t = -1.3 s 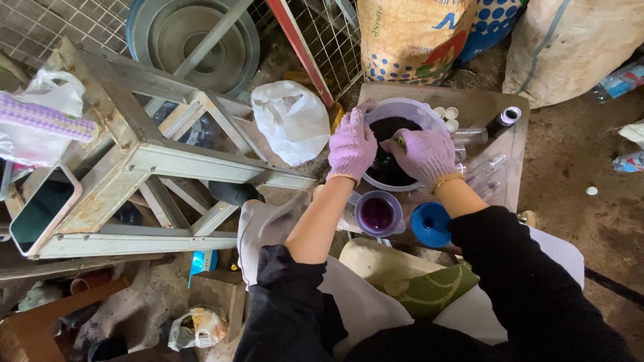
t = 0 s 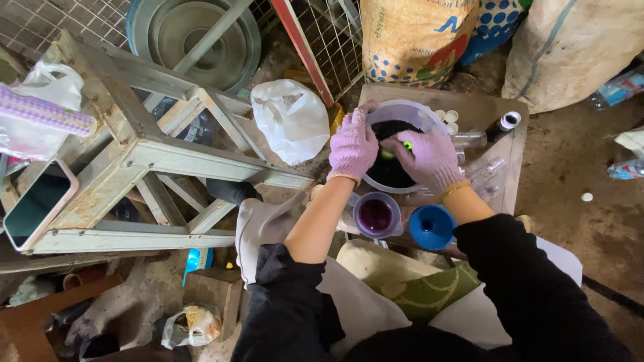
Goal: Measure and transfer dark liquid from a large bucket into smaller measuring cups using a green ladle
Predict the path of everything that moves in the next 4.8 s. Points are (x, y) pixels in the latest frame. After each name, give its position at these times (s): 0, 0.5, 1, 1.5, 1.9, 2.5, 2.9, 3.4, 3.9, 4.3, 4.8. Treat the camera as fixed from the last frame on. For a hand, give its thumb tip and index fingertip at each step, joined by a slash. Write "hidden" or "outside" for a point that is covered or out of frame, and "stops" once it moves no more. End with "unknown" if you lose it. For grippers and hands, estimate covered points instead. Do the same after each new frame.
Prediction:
right hand: (391, 141)/(392, 143) (392, 142)/(399, 139) (392, 142)/(398, 139) (388, 143)/(397, 141) (391, 144)/(397, 142) (393, 144)/(400, 142) (392, 133)/(396, 135) (390, 141)/(397, 138) (389, 141)/(397, 141) (391, 129)/(403, 136) (388, 144)/(395, 128)

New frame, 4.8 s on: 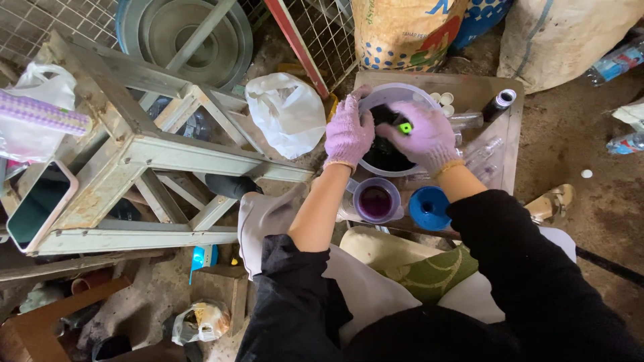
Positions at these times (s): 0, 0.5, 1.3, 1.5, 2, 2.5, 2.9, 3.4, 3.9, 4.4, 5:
right hand: (382, 127)/(388, 111) (384, 137)/(394, 132) (387, 128)/(399, 130) (385, 133)/(398, 137) (386, 126)/(398, 133) (390, 128)/(398, 132) (386, 123)/(405, 131) (386, 124)/(399, 129) (388, 128)/(401, 133) (387, 132)/(399, 137) (386, 135)/(399, 140)

